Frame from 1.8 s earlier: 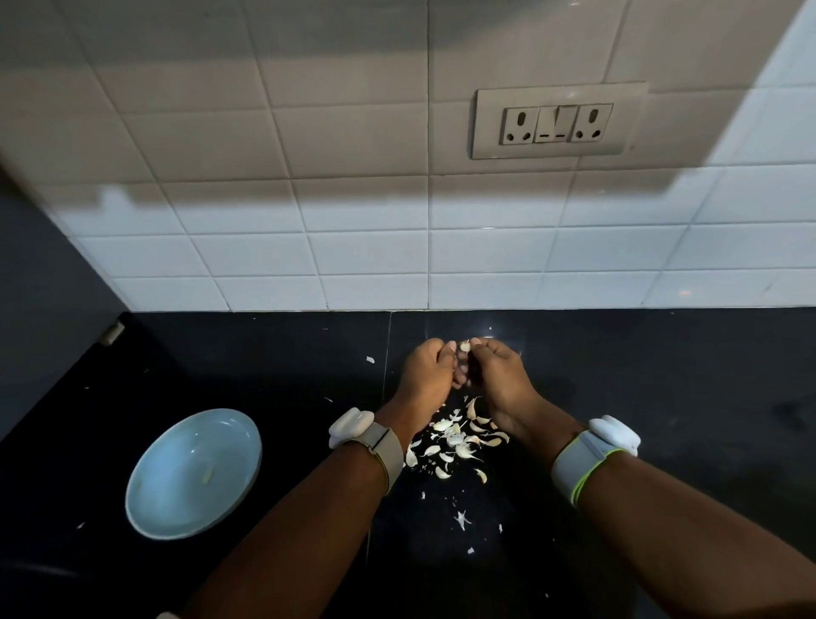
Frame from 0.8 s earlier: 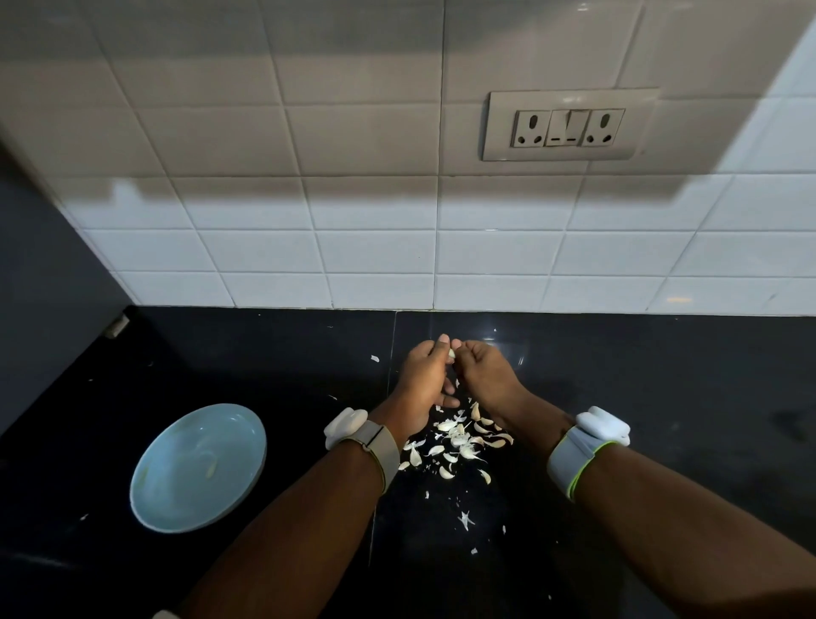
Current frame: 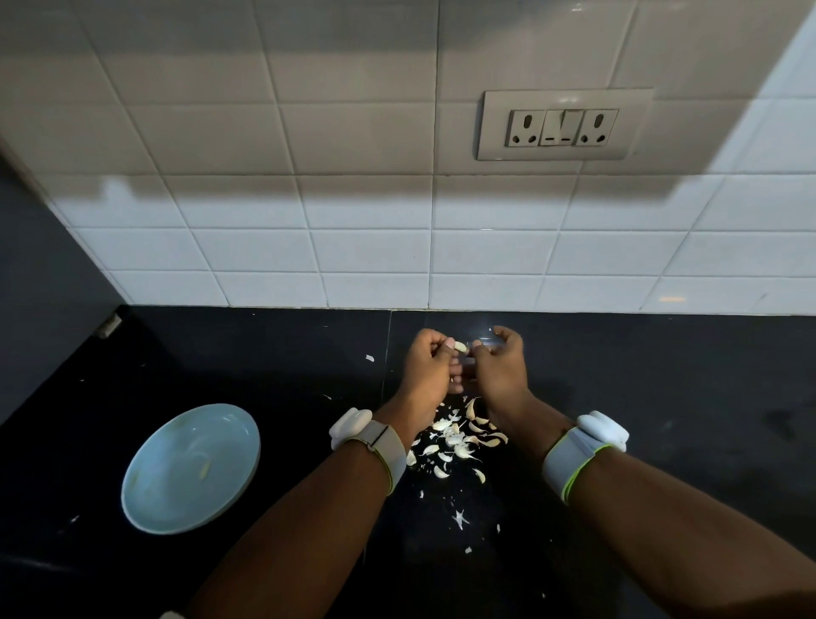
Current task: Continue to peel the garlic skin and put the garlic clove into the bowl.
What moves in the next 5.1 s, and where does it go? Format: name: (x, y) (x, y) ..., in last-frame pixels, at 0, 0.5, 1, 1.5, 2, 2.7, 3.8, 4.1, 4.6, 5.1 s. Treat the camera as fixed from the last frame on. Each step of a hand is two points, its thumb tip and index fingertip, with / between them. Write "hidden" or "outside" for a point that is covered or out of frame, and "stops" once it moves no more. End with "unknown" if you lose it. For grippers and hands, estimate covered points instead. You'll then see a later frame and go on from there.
light blue bowl: (191, 468) (191, 468) (191, 468) (191, 468) (191, 468) (191, 468) (329, 398) (351, 369) stops
garlic clove: (460, 347) (457, 335) (462, 335) (442, 343) (414, 346) (386, 355) (359, 366) (356, 375) stops
left hand: (449, 343)/(452, 347) (446, 339)/(452, 345) (445, 337)/(449, 347) (442, 334)/(443, 342) (410, 344)/(412, 337) (359, 333)/(375, 339) (288, 377)/(295, 376) (304, 372)/(308, 369) (407, 381)/(407, 361) (445, 430)/(443, 421)
right hand: (477, 346)/(484, 333) (461, 340)/(455, 334) (465, 332)/(452, 329) (442, 335)/(436, 330) (419, 349)/(411, 344) (402, 347)/(397, 362) (375, 367)/(375, 383) (382, 362)/(376, 372) (455, 384)/(465, 397) (478, 423)/(475, 423)

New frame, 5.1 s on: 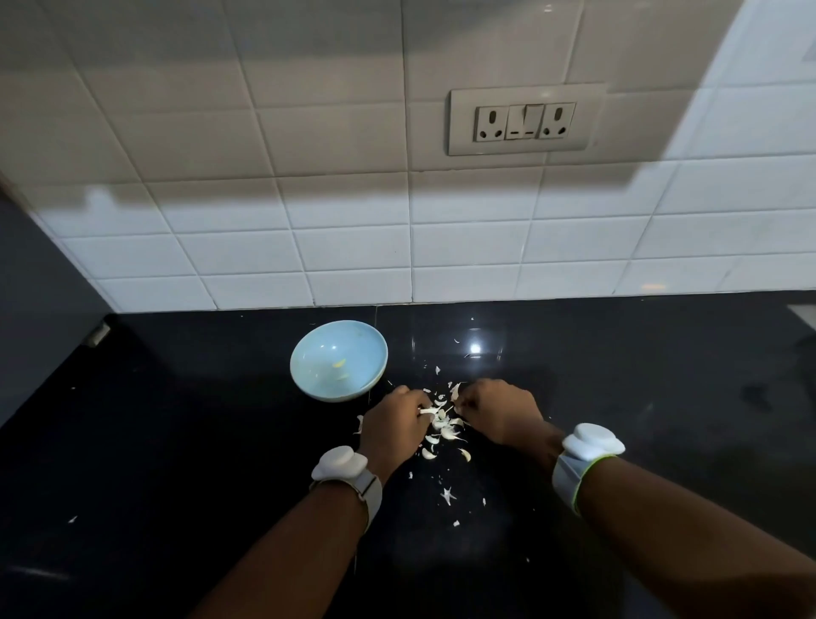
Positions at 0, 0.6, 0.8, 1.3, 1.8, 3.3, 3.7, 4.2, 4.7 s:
garlic clove with papery skin: hidden (439, 375) (446, 370) (455, 355) (457, 374) (459, 369) (447, 368) (445, 360) (459, 353)
left hand: (430, 414)/(428, 406) (438, 372)/(441, 387) (443, 365)/(450, 377) (429, 374)/(433, 374) (442, 374)/(433, 390) (450, 365)/(452, 374) (444, 358)/(444, 365) (441, 349)/(447, 360) (432, 352)/(440, 366)
right hand: (461, 405)/(459, 405) (440, 370)/(441, 388) (448, 358)/(440, 376) (458, 351)/(455, 357) (463, 378)/(460, 379) (467, 372)/(453, 372) (456, 370)/(446, 371) (448, 361)/(442, 365) (462, 353)/(452, 351)

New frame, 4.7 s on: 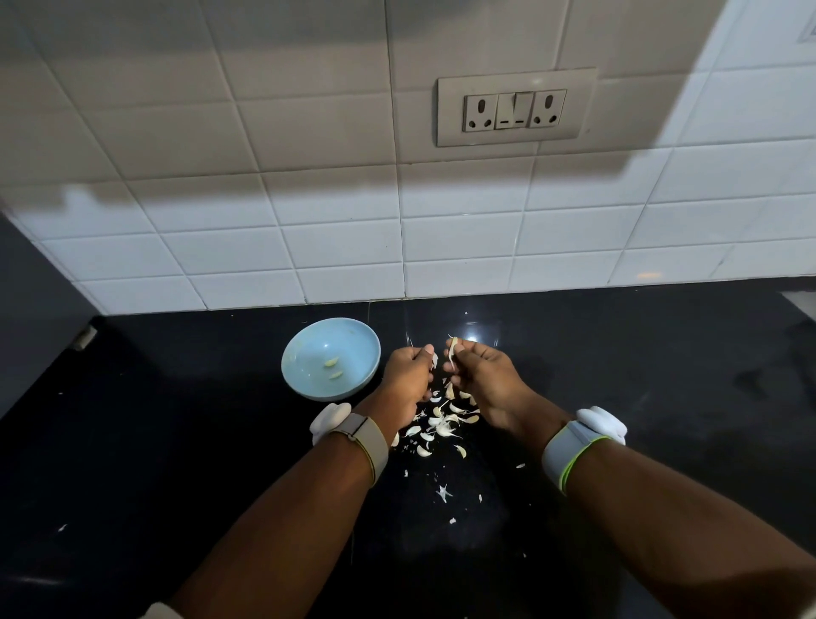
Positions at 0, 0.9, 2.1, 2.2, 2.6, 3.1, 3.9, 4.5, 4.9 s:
left hand: (425, 348)/(433, 363) (449, 352)/(452, 340) (442, 379)/(451, 387) (449, 381)/(444, 384) (447, 338)/(443, 355) (437, 337)/(438, 342) (439, 339)/(442, 347) (438, 332)/(442, 342) (449, 329)/(447, 342)
right hand: (455, 349)/(445, 347) (456, 362)/(455, 357) (464, 343)/(464, 337) (464, 343)/(462, 339) (461, 348)/(455, 344) (470, 353)/(463, 367) (454, 349)/(447, 346) (461, 343)/(454, 339) (456, 344)/(447, 344)

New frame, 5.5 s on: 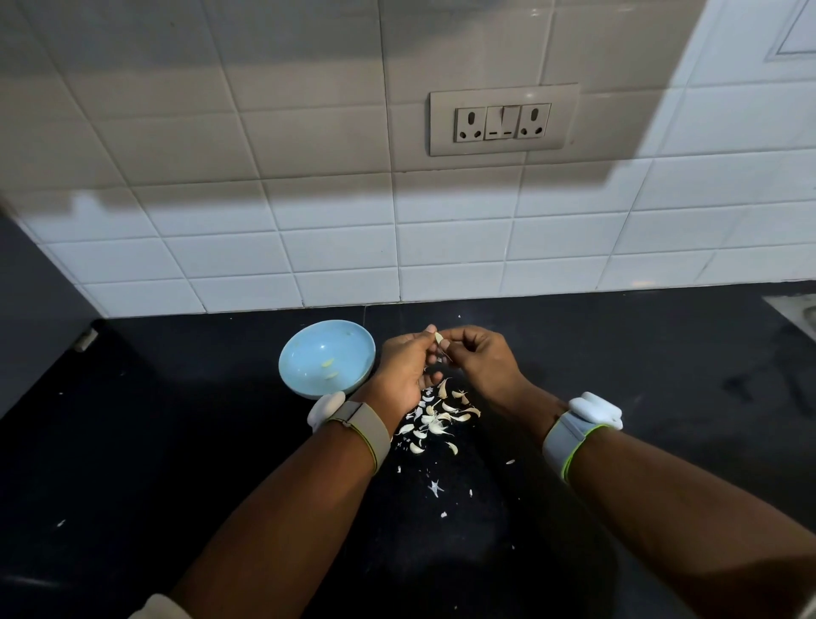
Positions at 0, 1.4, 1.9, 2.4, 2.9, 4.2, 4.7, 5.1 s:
garlic clove with papery skin: (439, 338) (442, 337) (448, 335) (448, 338) (448, 320) stops
left hand: (433, 329)/(437, 342) (438, 345)/(430, 361) (452, 352)/(437, 353) (441, 331)/(440, 347) (438, 320)/(445, 341) (433, 318)/(442, 333) (439, 318)/(443, 329) (438, 324)/(443, 335)
right hand: (443, 342)/(436, 340) (443, 336)/(443, 338) (455, 330)/(454, 331) (454, 331)/(447, 332) (451, 324)/(441, 328) (446, 322)/(442, 322) (450, 319)/(449, 315) (445, 319)/(446, 314)

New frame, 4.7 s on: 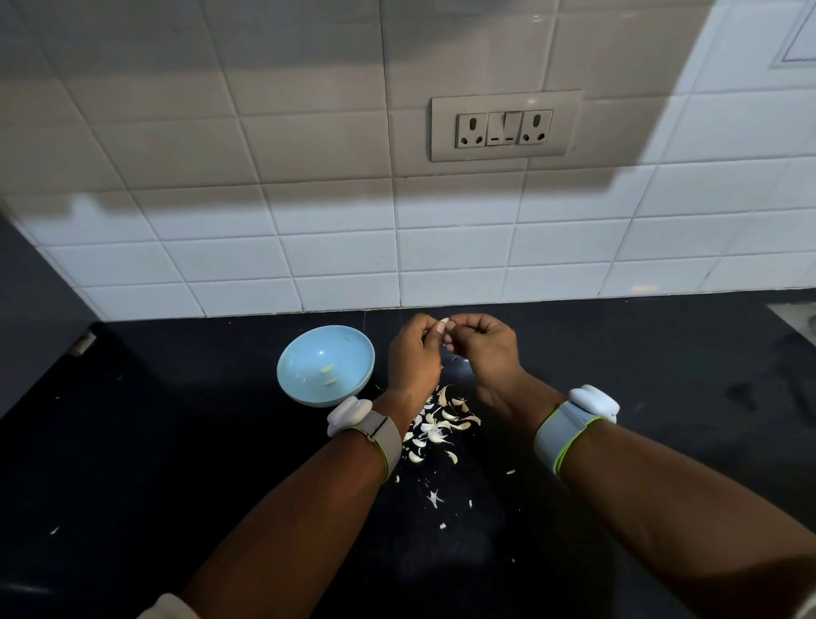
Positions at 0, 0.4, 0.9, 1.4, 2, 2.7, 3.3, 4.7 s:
right hand: (450, 327)/(450, 323) (446, 326)/(447, 322) (446, 329)/(449, 321) (448, 326)/(447, 319) (452, 324)/(446, 318) (451, 323)/(444, 317) (457, 330)/(453, 340) (466, 333)/(457, 332)

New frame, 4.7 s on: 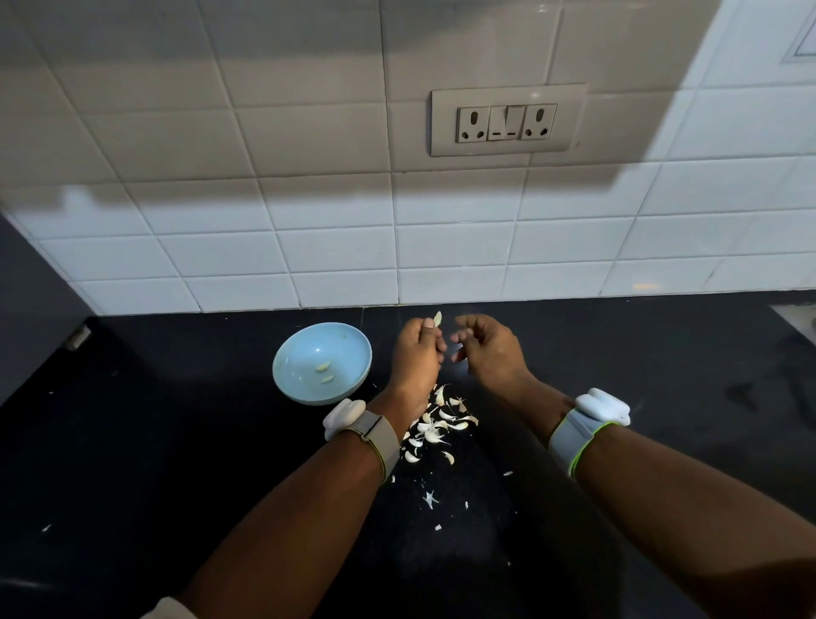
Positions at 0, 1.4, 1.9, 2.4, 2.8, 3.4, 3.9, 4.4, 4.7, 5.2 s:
garlic clove with papery skin: (437, 319) (464, 319) (455, 332) (455, 328) (468, 317) (469, 323) (466, 332) (463, 336) (471, 326) (469, 329)
left hand: (428, 322)/(441, 337) (440, 346)/(442, 337) (452, 339)/(446, 343) (451, 336)/(452, 343) (457, 365)/(450, 386) (466, 353)/(449, 346) (463, 334)/(467, 337) (454, 329)/(453, 334) (453, 338)/(444, 360) (462, 360)/(438, 367)
right hand: (465, 332)/(456, 331) (469, 323)/(464, 321) (460, 328)/(455, 322) (461, 324)/(460, 321) (476, 316)/(476, 314) (476, 317)/(478, 324) (468, 327)/(474, 333) (465, 325)/(469, 334) (478, 322)/(477, 324) (479, 330)/(479, 327)

